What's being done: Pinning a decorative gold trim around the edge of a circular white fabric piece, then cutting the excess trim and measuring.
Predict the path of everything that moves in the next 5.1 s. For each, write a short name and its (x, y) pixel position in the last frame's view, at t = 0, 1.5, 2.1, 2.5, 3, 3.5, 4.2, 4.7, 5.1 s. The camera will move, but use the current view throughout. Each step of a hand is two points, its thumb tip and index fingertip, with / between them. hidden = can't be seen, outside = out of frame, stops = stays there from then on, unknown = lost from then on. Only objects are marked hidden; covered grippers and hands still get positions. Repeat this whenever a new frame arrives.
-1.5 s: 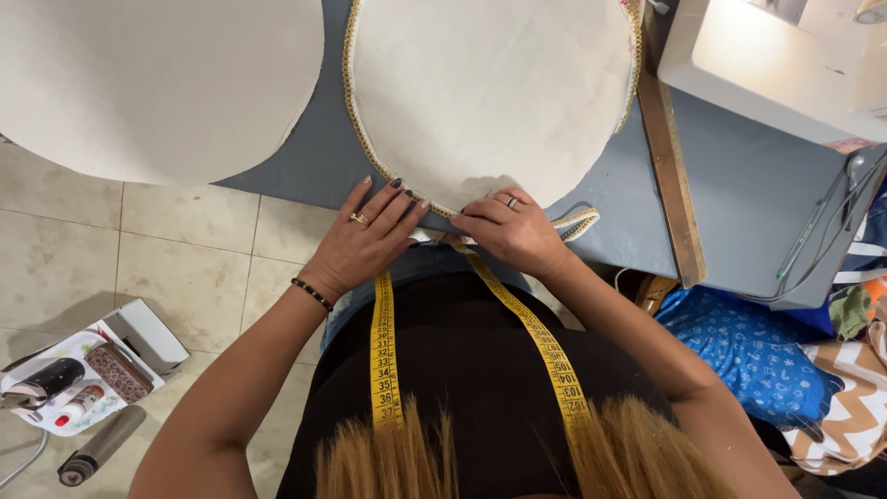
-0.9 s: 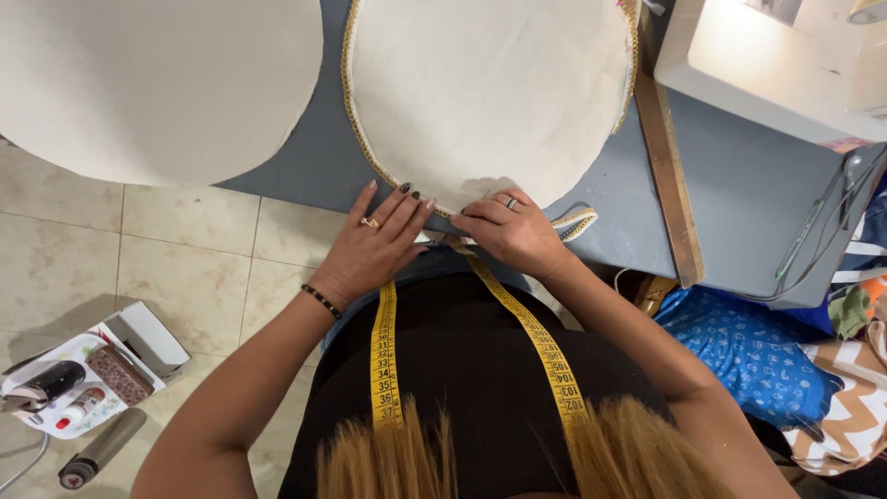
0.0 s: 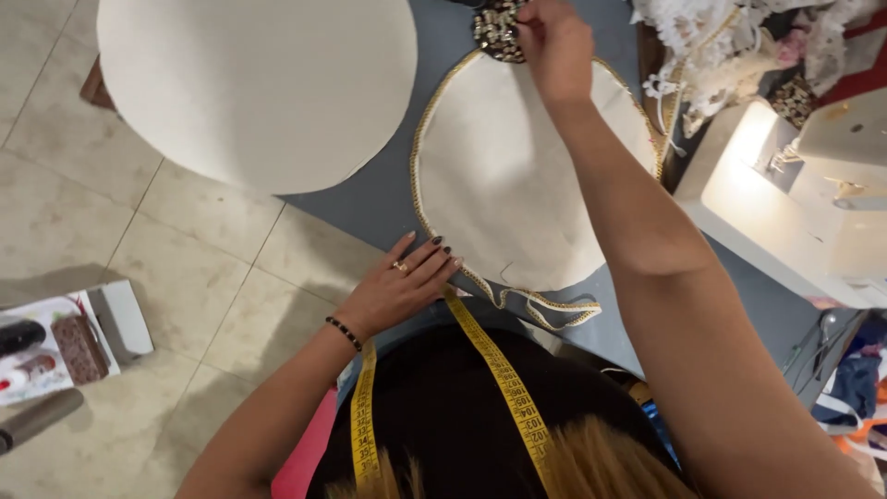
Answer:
gold braided trim: (474, 279) (475, 277) (467, 270) (465, 269) (463, 267) (461, 264) (461, 263) (464, 266) (477, 280)
small sewing pin: hidden (523, 237) (475, 271) (471, 270) (466, 265) (463, 262) (463, 260) (468, 264) hidden
right hand: (528, 32)/(523, 18) (523, 239)/(522, 234) (480, 275)/(477, 271) (477, 274)/(473, 268) (473, 273)/(471, 267) (472, 269)/(468, 264) (474, 266)/(470, 263) (473, 272)/(475, 261) (493, 300)/(498, 291)

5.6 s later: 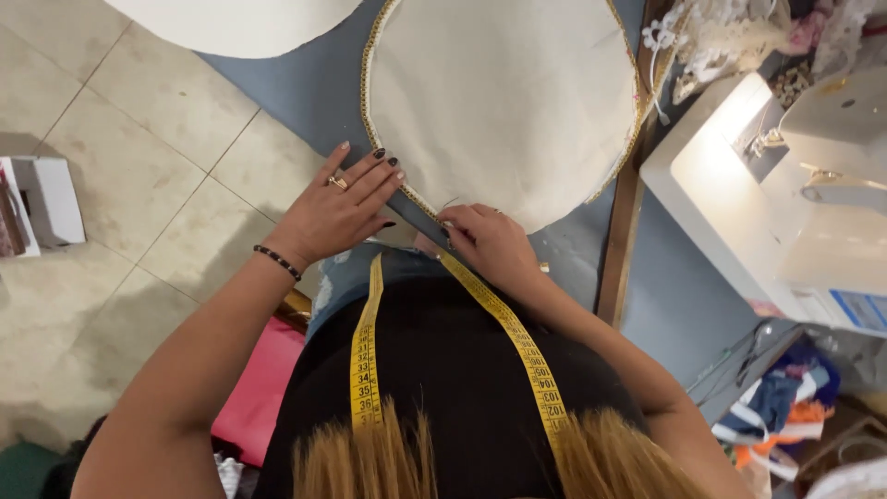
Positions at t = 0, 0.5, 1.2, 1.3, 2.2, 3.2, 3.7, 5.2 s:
gold braided trim: (424, 208) (435, 222) (433, 218) (434, 218) (442, 222) (471, 242) (483, 232) (488, 239)
left hand: (394, 215)/(403, 175) (426, 242)/(423, 206) (426, 242)/(423, 211) (427, 242)/(423, 211) (439, 251)/(434, 219) (445, 250)/(443, 218) (450, 257)/(446, 221) (458, 261)/(456, 226)
right hand: (449, 229)/(442, 216) (448, 222)/(441, 211) (415, 195)/(421, 189) (415, 196)/(420, 187) (440, 199)/(418, 181) (512, 265)/(502, 253) (552, 257)/(544, 252) (475, 215)/(465, 203)

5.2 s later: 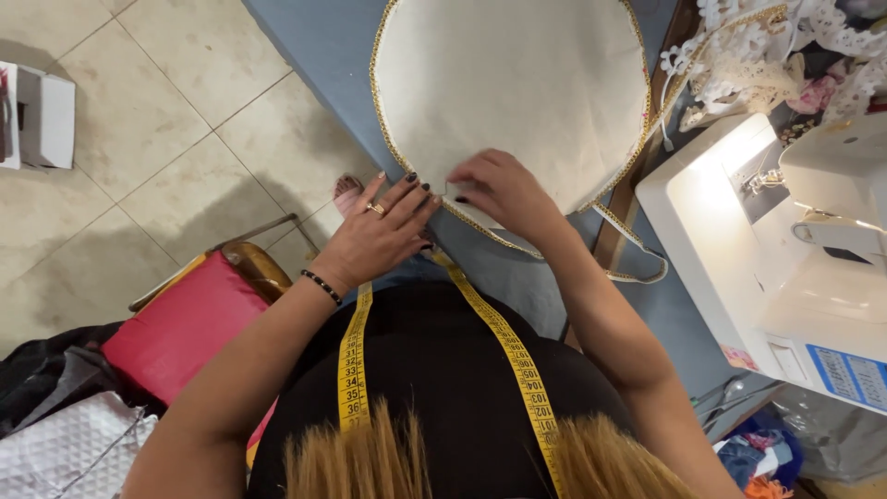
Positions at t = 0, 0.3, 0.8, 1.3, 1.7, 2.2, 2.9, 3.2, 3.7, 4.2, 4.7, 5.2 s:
gold braided trim: (468, 222) (470, 220) (477, 225) (472, 219) (471, 219) (468, 220) (461, 213) (450, 209) (446, 205) (445, 205) (444, 204) (440, 198)
small sewing pin: hidden hidden hidden hidden hidden (487, 147) (475, 204) (457, 208) (450, 206) (448, 204) (447, 201) (444, 197)
right hand: (459, 193)/(452, 178) (470, 180)/(468, 177) outside outside outside (489, 155)/(499, 150) (483, 212)/(479, 207) (469, 214)/(463, 212) (463, 210)/(456, 208) (458, 210)/(455, 206) (460, 204)/(455, 198) (458, 200)/(452, 196)

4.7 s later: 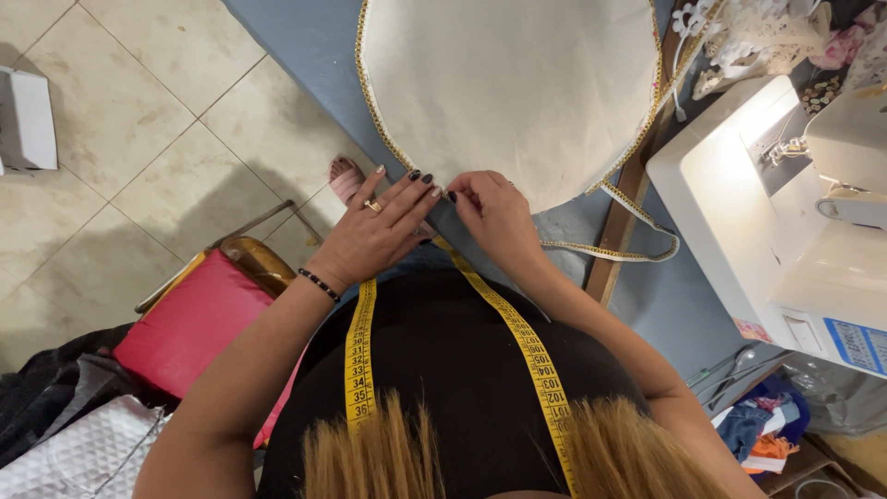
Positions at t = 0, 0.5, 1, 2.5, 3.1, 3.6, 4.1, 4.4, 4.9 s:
white fabric circle with gold edging: (509, 75) (509, 75) (509, 68) (523, 65) (516, 37) (492, 5) stops
gold braided trim: (443, 194) (439, 188) (439, 185) (409, 170) (384, 147) (382, 143) (383, 139) (381, 143) (391, 145)
small sewing pin: (446, 191) (443, 187) (449, 186) hidden hidden hidden hidden hidden (369, 76)
left hand: (429, 230)/(440, 193) (437, 234)/(439, 198) (424, 175)/(433, 182) (376, 56)/(371, 56) (350, 52)/(369, 19) (348, 136)/(371, 114) (349, 142)/(373, 118) (354, 153)/(377, 128) (359, 166)/(383, 144)
right hand: (461, 193)/(455, 187) (458, 190)/(452, 186) (463, 191)/(459, 187) (488, 218)/(508, 181) (435, 212)/(451, 181) (391, 171)/(401, 161) (374, 171)/(392, 165) (377, 164)/(389, 162) (384, 163)/(389, 162)

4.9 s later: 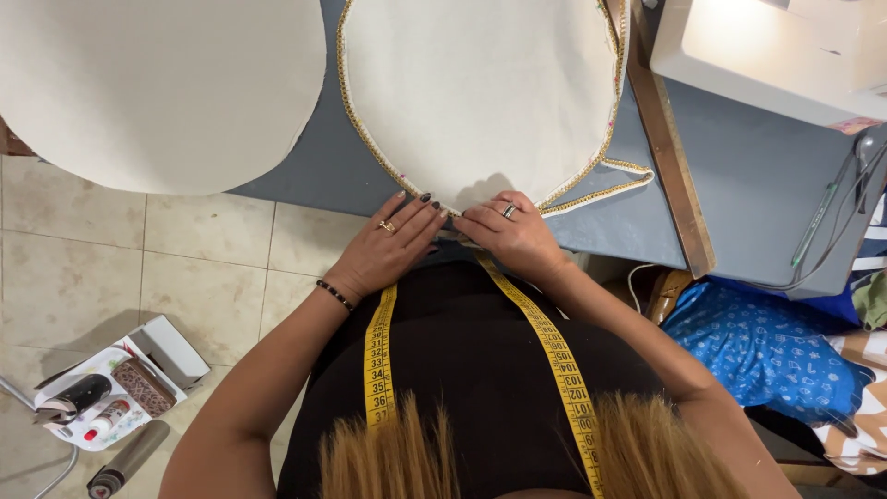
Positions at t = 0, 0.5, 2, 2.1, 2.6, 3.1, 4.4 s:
gold braided trim: (452, 212) (451, 213) (458, 211) (458, 211) (464, 215) (472, 226) (467, 223)
right hand: (459, 229)/(460, 225) (466, 226)/(462, 223) (473, 224)/(470, 222) (473, 221)/(471, 220) (472, 195)/(467, 184) outside outside

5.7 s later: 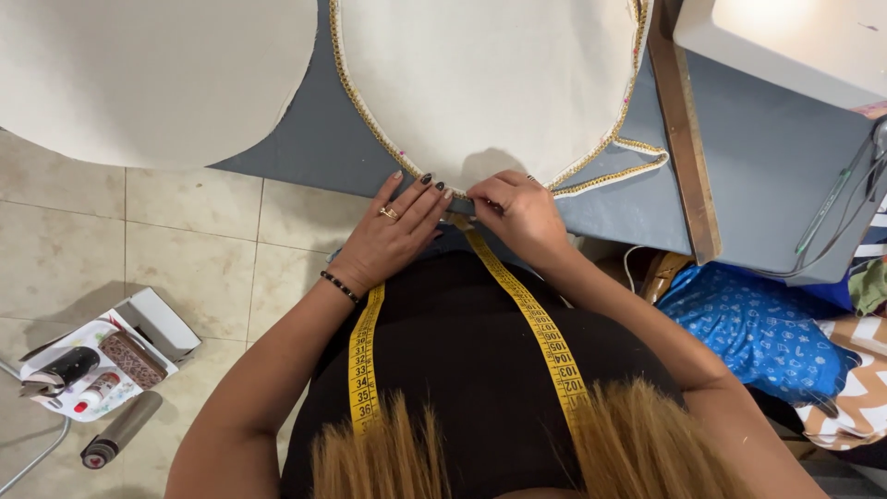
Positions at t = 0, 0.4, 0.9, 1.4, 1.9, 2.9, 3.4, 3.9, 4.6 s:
gold braided trim: (459, 193) (457, 193) (456, 193) (457, 193) (455, 193) (448, 191) (447, 189) (441, 190) (445, 201)
left hand: (442, 226)/(448, 198) (441, 224)/(448, 198) (441, 225)/(448, 197) (440, 226)/(452, 200) (440, 225)/(453, 199) (443, 228)/(450, 199) (442, 228)/(446, 199) (426, 173)/(426, 188) (400, 171)/(398, 185)
right hand: (477, 200)/(471, 196) (475, 198)/(470, 194) (471, 198)/(467, 195) (472, 202)/(472, 197) (470, 201)/(468, 195) (465, 194)/(462, 191) (460, 192)/(457, 188) (460, 196)/(457, 191) (487, 213)/(483, 209)

